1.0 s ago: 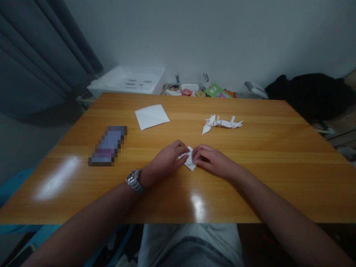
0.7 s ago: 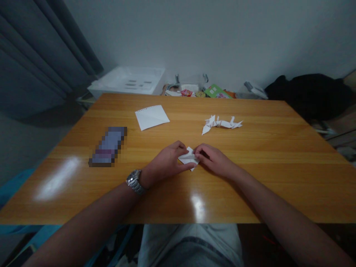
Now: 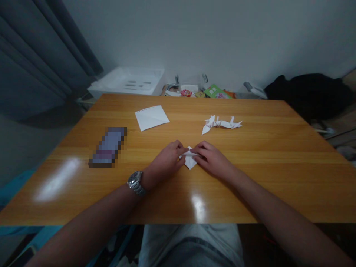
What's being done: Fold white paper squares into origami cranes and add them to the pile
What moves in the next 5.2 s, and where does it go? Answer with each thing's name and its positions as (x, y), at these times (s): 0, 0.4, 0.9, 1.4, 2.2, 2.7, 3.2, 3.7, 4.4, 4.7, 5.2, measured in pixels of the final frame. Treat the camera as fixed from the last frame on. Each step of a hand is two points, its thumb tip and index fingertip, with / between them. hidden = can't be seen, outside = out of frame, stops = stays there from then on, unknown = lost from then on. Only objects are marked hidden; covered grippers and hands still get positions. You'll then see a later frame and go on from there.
left hand: (185, 157)/(191, 152) (185, 155)/(188, 153) (187, 155)/(184, 157) (187, 146)/(188, 146) (187, 153)/(188, 150) (190, 150)/(191, 150) (188, 150)/(190, 149) (188, 151)/(194, 147) (190, 151)/(193, 144) (193, 150)/(193, 151) (191, 147)/(190, 148)
right hand: (194, 157)/(189, 154) (196, 154)/(191, 154) (195, 153)/(196, 151) (194, 154)/(192, 144) (193, 155)/(190, 148) (193, 153)/(192, 149) (194, 154)/(193, 148) (200, 152)/(199, 148) (198, 150)/(198, 146) (197, 153)/(196, 149) (198, 148)/(198, 151)

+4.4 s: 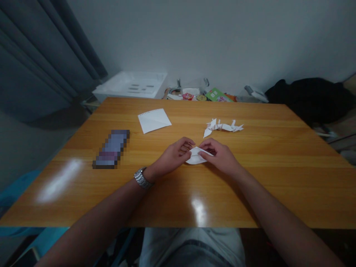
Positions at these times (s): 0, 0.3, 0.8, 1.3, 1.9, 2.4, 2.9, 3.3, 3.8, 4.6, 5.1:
white folded origami paper: (196, 156) (196, 160) (195, 157) (194, 161) (192, 161) (192, 164) (195, 152) (196, 159) stops
left hand: (192, 154)/(194, 147) (195, 153)/(195, 153) (193, 150)/(192, 151) (194, 153)/(193, 154) (192, 153)/(191, 153) (195, 155)/(194, 157) (195, 155)/(195, 143) (189, 152)/(195, 150) (193, 151)/(196, 148) (192, 147)/(193, 145) (190, 145)/(191, 146)
right hand: (200, 153)/(200, 148) (199, 156)/(197, 152) (200, 151)/(200, 154) (199, 155)/(196, 157) (200, 155)/(192, 155) (198, 156)/(194, 160) (203, 148)/(201, 151) (198, 154)/(196, 153) (199, 152)/(200, 158) stops

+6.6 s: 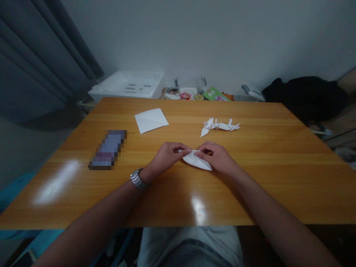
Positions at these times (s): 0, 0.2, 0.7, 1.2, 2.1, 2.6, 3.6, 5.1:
right hand: (197, 152)/(197, 155) (197, 151)/(198, 154) (197, 154)/(198, 158) (195, 154)/(196, 157) (196, 154)/(196, 157) (196, 155)/(194, 157) (198, 152)/(197, 156) (196, 155)/(195, 146)

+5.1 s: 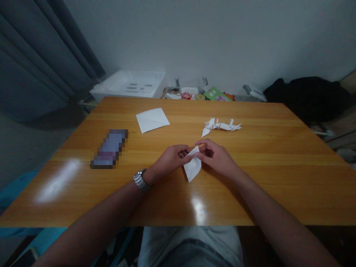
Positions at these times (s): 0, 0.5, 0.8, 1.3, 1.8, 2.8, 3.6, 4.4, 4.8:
white folded origami paper: (192, 163) (192, 154) (195, 155) (194, 157) (195, 153) (194, 150) stops
left hand: (193, 157)/(192, 157) (190, 150)/(187, 150) (191, 153)/(189, 152) (192, 152)/(194, 151) (189, 153)/(194, 150) (189, 147)/(191, 144) (191, 147)/(188, 147) stops
right hand: (197, 155)/(196, 146) (196, 156)/(193, 152) (200, 153)/(195, 150) (198, 153)/(194, 151) (199, 152)/(195, 148) (200, 146)/(196, 146) (200, 150)/(195, 144) (199, 150)/(194, 147) (202, 144)/(198, 148)

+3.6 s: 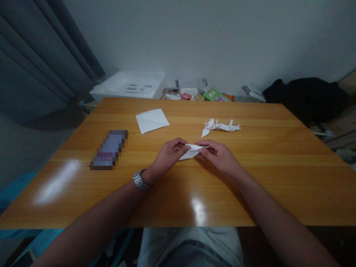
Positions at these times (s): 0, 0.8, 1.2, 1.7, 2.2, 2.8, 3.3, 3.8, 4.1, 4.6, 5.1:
right hand: (200, 150)/(195, 144) (199, 151)/(194, 148) (202, 144)/(198, 148) (204, 142)/(197, 144) (207, 141)/(198, 141) (202, 144)/(199, 147) (204, 143)/(200, 141) (203, 144)/(198, 143) (203, 143)/(200, 146) (204, 142)/(200, 146) (196, 152)/(195, 155)

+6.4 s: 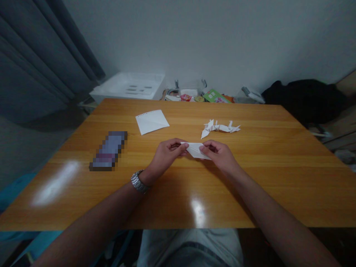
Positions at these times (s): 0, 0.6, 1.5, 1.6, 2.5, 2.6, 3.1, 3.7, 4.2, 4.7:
white folded origami paper: (195, 151) (196, 159) (196, 160) (196, 160) (190, 151) (188, 149) (185, 147) stops
left hand: (190, 145)/(188, 145) (189, 143)/(189, 149) (190, 148)/(191, 152) (190, 147)/(191, 152) (189, 146)/(189, 147) (187, 144)/(187, 145) (184, 141)/(183, 143) stops
right hand: (199, 148)/(200, 150) (196, 153)/(193, 157) (196, 154)/(194, 159) (196, 153)/(194, 159) (195, 153)/(193, 161) (195, 154)/(192, 160) (194, 155)/(192, 159) (195, 154)/(193, 163) (194, 156)/(195, 164) (194, 157)/(193, 157)

